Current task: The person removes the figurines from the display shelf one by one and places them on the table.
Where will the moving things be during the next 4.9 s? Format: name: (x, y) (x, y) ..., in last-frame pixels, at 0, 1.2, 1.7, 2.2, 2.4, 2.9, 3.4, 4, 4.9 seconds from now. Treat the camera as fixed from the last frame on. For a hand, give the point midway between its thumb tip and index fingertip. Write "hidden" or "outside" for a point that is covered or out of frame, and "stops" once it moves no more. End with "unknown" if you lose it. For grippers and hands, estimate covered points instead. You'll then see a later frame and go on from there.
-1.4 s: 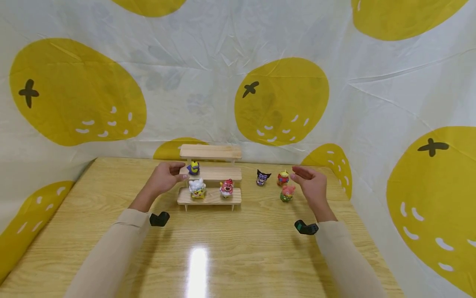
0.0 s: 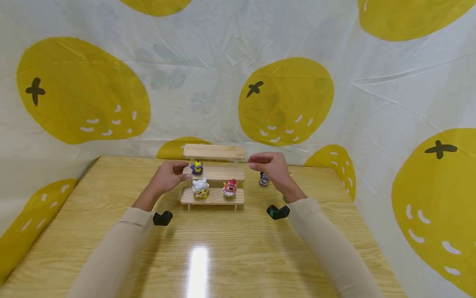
blue and yellow figurine: (196, 168) (196, 168) (197, 168) (196, 167) (198, 167) (203, 167) (209, 167) (218, 166) (230, 165)
right hand: (255, 162) (213, 163) (203, 165) (200, 166) (202, 166) (207, 165) (213, 165) (223, 164) (235, 162)

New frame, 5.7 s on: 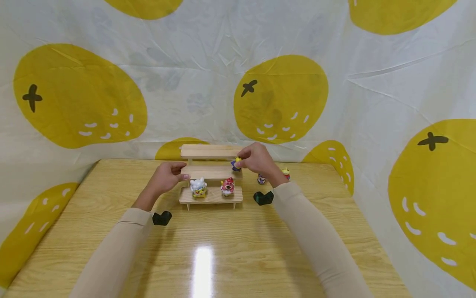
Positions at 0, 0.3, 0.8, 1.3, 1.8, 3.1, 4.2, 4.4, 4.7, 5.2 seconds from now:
blue and yellow figurine: (237, 165) (239, 165) (244, 166) (249, 167) (253, 169) (261, 172) (263, 176) stops
right hand: (242, 161) (244, 161) (249, 163) (254, 164) (258, 166) (267, 170) (269, 174) (269, 175) stops

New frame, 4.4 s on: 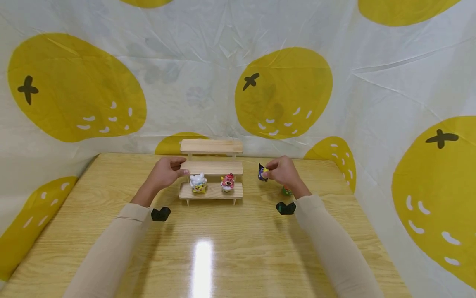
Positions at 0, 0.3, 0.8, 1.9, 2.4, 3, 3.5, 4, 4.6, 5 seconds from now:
blue and yellow figurine: (265, 174) (265, 174) (264, 176) (263, 179) (263, 180) (263, 182) (261, 184) stops
right hand: (270, 172) (270, 172) (270, 175) (268, 176) (268, 178) (268, 179) (267, 181) (266, 182) stops

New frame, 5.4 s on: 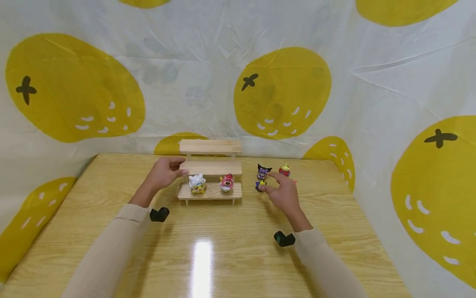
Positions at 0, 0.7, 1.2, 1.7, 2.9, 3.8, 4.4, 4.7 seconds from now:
pink bear figurine: (227, 183) (227, 183) (227, 184) (227, 183) (236, 185) (250, 189) (259, 190) (264, 191)
right hand: (269, 181) (243, 185) (232, 184) (230, 184) (238, 187) (253, 191) (262, 192) (267, 192)

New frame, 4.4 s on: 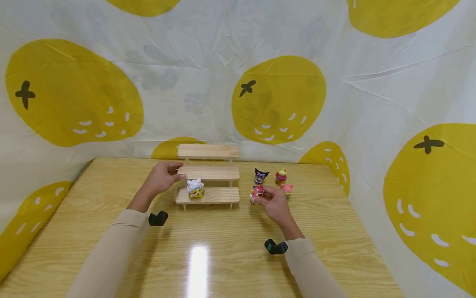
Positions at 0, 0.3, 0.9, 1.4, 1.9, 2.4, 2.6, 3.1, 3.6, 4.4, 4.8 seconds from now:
pink bear figurine: (257, 194) (261, 194) (269, 195) (275, 198) (278, 198) (282, 200) (283, 200) (286, 201) stops
right hand: (259, 196) (264, 196) (273, 198) (279, 199) (284, 198) (288, 199) (289, 200) (292, 200) (292, 202) (294, 202) (305, 195)

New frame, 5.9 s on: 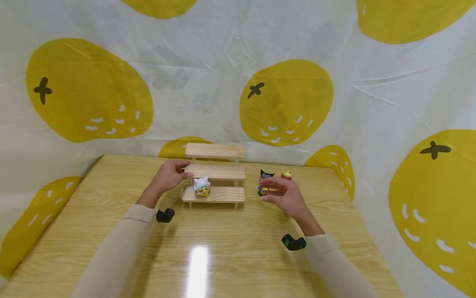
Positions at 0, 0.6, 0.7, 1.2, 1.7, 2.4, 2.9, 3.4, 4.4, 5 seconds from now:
white and yellow cat figurine: (202, 187) (202, 187) (202, 187) (202, 187) (202, 187) (202, 185) (203, 187) (211, 187) (230, 188) (238, 189)
right hand: (268, 191) (240, 195) (235, 195) (220, 190) (210, 186) (204, 187) (206, 188) (214, 189) (233, 189) (242, 191)

